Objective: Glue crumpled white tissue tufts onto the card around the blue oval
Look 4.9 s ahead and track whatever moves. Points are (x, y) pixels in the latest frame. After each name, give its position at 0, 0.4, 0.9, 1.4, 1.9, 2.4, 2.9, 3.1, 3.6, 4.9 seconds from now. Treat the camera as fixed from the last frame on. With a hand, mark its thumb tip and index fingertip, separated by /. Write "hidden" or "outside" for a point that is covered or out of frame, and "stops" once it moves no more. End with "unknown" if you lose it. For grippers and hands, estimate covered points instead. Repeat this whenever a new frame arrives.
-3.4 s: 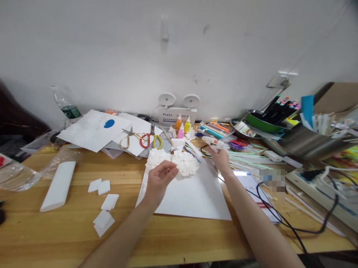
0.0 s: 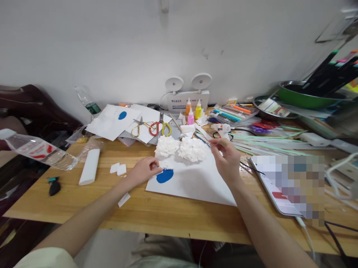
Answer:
left hand: (162, 169)/(158, 169) (162, 168)/(159, 170) (163, 168)/(159, 170) (163, 166)/(160, 168) (147, 153)/(147, 162) (198, 179)/(197, 179) (235, 221)/(218, 214) (221, 202)/(213, 200) (203, 181)/(206, 182) (190, 164)/(192, 166)
right hand: (213, 144)/(209, 142) (213, 144)/(210, 142) (214, 144)/(211, 142) (218, 142)/(216, 140) (250, 134)/(248, 132) (222, 145)/(221, 146) (221, 150)/(220, 151) (222, 150)/(221, 151) (220, 143)/(220, 149) (168, 201)/(171, 207)

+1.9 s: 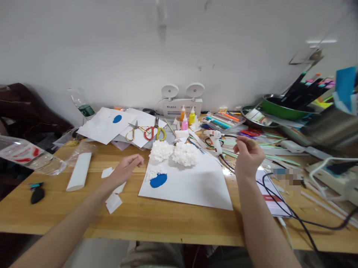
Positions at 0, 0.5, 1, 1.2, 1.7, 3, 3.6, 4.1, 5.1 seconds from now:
thin white tissue strip: hidden hidden hidden hidden hidden (188, 169) (192, 165) (180, 165) (182, 167)
left hand: (142, 158)/(142, 167) (191, 183)/(190, 183) (225, 224)/(210, 218) (212, 205)/(205, 204) (196, 185)/(199, 186) (184, 168)/(185, 171) (182, 166)/(183, 169) (183, 165)/(184, 165) (182, 166)/(183, 170)
right hand: (238, 141)/(237, 139) (214, 151)/(213, 151) (213, 156)/(213, 156) (215, 155)/(213, 157) (212, 149)/(212, 155) (161, 205)/(165, 212) (205, 155)/(203, 154) (183, 164)/(184, 169) (186, 168)/(187, 171)

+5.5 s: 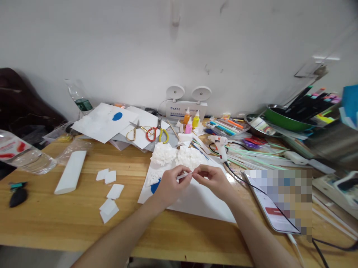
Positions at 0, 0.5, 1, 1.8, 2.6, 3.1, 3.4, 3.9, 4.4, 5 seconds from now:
left hand: (191, 174)/(193, 175) (190, 173)/(193, 174) (191, 174)/(194, 174) (191, 171)/(192, 172) (189, 171)/(191, 172) (189, 172)/(192, 170) (191, 172)/(194, 170) (191, 171)/(194, 170) (193, 174)/(196, 167) (188, 171)/(190, 171)
right hand: (193, 174)/(194, 178) (193, 174)/(194, 176) (193, 173)/(195, 176) (193, 172)/(194, 172) (195, 170)/(195, 174) (193, 172)/(193, 174) (193, 171)/(193, 173) (194, 170)/(193, 172) (195, 170)/(194, 170) (192, 173)/(191, 176)

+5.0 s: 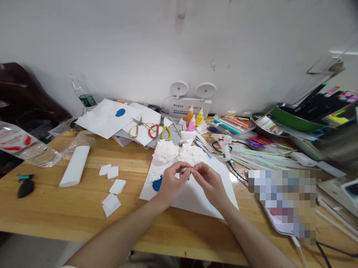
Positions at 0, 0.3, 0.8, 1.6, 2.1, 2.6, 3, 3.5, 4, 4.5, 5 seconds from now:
right hand: (194, 171)/(193, 174) (195, 169)/(194, 171) (196, 168)/(196, 169) (196, 170)/(195, 173) (195, 170)/(195, 171) (196, 170)/(196, 171) (196, 169)/(197, 167) (198, 170)/(197, 169) (197, 169)/(197, 171) (195, 170)/(194, 172) (196, 170)/(196, 169)

